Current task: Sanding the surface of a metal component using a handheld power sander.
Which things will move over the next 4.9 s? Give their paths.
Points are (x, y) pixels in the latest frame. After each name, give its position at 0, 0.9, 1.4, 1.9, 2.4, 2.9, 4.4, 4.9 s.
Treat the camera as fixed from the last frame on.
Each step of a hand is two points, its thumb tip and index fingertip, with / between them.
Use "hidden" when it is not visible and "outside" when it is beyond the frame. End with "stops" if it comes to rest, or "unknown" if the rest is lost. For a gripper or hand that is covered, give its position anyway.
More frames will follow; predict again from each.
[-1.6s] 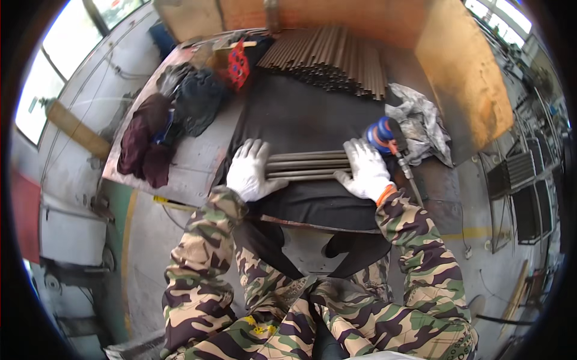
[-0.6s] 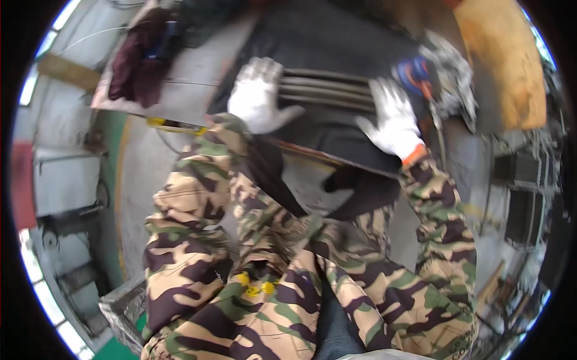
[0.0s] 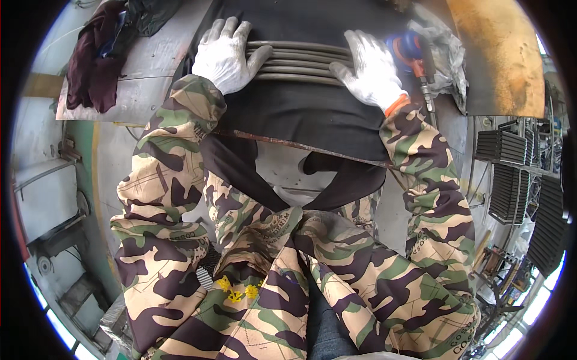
bunch of metal tubes: (299, 61) (294, 63) (313, 66) (314, 65) (308, 58) (308, 61) hidden (303, 64)
blue and orange pneumatic sander: (407, 49) (407, 49) (408, 55) (431, 34) (364, 67) (368, 71) (369, 76) (362, 84)
left hand: (263, 47)/(247, 22) (254, 75)/(242, 30) (261, 76)/(251, 32) (283, 61)/(266, 28) (278, 47)/(260, 17) (282, 40)/(259, 15) unknown
right hand: (337, 64)/(351, 31) (343, 73)/(357, 45) (409, 40)/(420, 27) (428, 20)/(431, 13) (362, 51)/(368, 39) (374, 52)/(381, 43) (361, 46)/(363, 30) (364, 72)/(366, 53)

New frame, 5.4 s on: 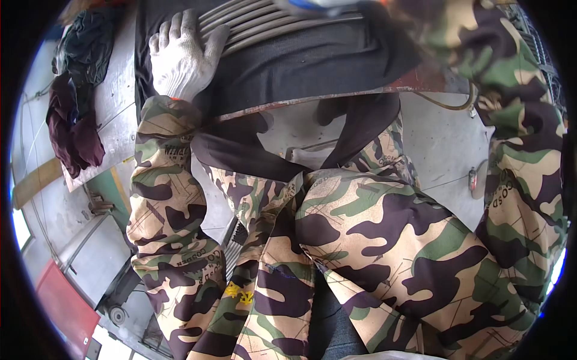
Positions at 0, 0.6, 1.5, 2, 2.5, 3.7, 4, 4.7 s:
bunch of metal tubes: (257, 20) (256, 23) (262, 24) (256, 20) (252, 21) (257, 18) (254, 18) (262, 4)
blue and orange pneumatic sander: (307, 4) (309, 10) (331, 13) (329, 3) outside outside (298, 6) outside
left hand: (221, 30)/(193, 12) (226, 34)/(196, 13) (225, 25)/(201, 4) (228, 22)/(202, 1) (228, 20)/(202, 3) (225, 7)/outside (225, 3)/outside outside

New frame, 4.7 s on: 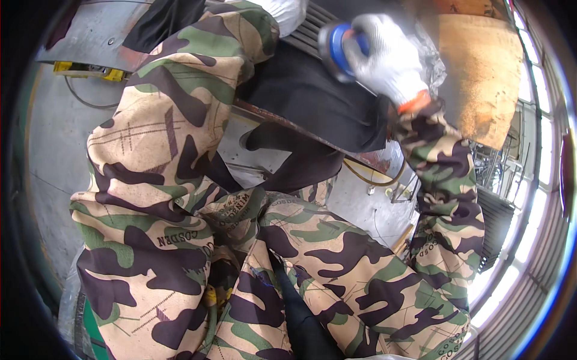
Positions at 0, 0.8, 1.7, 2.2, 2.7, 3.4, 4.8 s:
bunch of metal tubes: (308, 27) (298, 34) (304, 44) (292, 35) (285, 37) (275, 30) (290, 37)
blue and orange pneumatic sander: (345, 50) (347, 44) (342, 73) (343, 53) (341, 64) (325, 50) (360, 80)
left hand: outside outside (281, 6)/outside (282, 10)/outside (276, 11)/outside (267, 5)/outside outside
right hand: (346, 36)/(353, 21) (355, 32)/(365, 22) (341, 49)/(351, 39) (356, 37)/(367, 28) (355, 52)/(363, 42) (342, 37)/(346, 26) (370, 67)/(379, 57)

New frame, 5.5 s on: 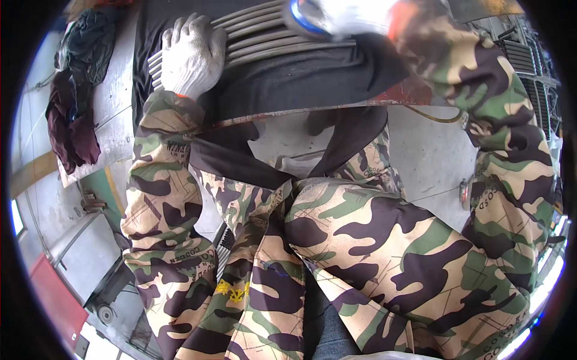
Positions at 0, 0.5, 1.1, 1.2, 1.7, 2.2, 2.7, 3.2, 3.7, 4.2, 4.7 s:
bunch of metal tubes: (252, 34) (245, 37) (237, 41) (238, 42) (256, 40) (252, 38) (254, 37) (253, 40) (256, 43) (246, 43) (232, 50)
blue and orange pneumatic sander: (310, 16) (279, 31) (258, 39) (250, 20) (288, 36) (294, 21) (308, 22) (312, 24) (294, 44) (269, 31) (252, 57)
left hand: (232, 32)/(222, 13) (230, 24)/(220, 7) (213, 31)/(197, 15) (211, 31)/(194, 15) (221, 30)/(201, 14) (210, 36)/(197, 17) (206, 38)/(198, 19) (202, 41)/(195, 21) (208, 46)/(198, 25) stops
right hand: (317, 5)/outside (280, 16)/(281, 1) (253, 21)/(253, 6) (246, 11)/outside (278, 21)/(275, 6) (287, 5)/outside (307, 10)/outside (307, 10)/outside (291, 25)/(295, 12) (262, 20)/(265, 7) (245, 41)/(248, 27)

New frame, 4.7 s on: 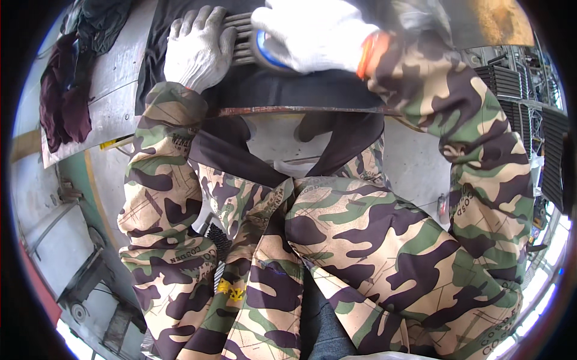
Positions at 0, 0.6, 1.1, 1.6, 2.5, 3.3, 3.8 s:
bunch of metal tubes: (247, 40) (271, 34) (279, 29) (271, 28) (270, 26) (252, 27) (245, 30)
blue and orange pneumatic sander: (275, 49) (329, 33) (330, 41) (322, 39) (318, 19) (284, 34) (274, 28)
left hand: (228, 28)/(222, 8) (233, 23)/(227, 2) (237, 16)/outside (227, 11)/outside (226, 10)/outside outside outside
right hand: (273, 31)/(276, 17) (330, 24)/(336, 11) (332, 27)/(338, 14) (322, 23)/(329, 9) outside (285, 11)/outside (273, 9)/outside

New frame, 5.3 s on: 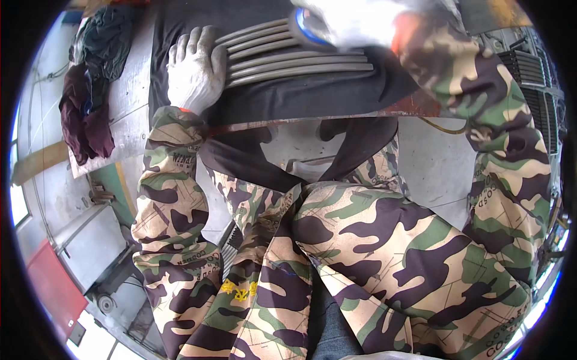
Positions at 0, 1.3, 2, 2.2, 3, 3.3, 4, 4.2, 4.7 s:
bunch of metal tubes: (269, 52) (256, 52) (272, 43) (251, 52) (270, 44) (271, 49) stops
blue and orange pneumatic sander: (316, 26) (280, 45) (291, 21) (277, 53) (312, 36) (315, 39) (317, 36) (318, 44) (330, 20)
left hand: (219, 46)/(210, 27) (230, 32)/(218, 15) (239, 22)/(220, 8) (231, 28)/(213, 14) (225, 34)/(218, 15) (239, 52)/(225, 22) (237, 46)/(227, 27) (237, 41)/(228, 28) (239, 37)/(229, 17)
right hand: (309, 18)/(312, 4) (281, 30)/(276, 12) (282, 8)/outside (277, 37)/(269, 25) (307, 16)/(312, 5) (311, 19)/(319, 9) (310, 21)/(318, 12) (312, 24)/(318, 14) (321, 9)/outside

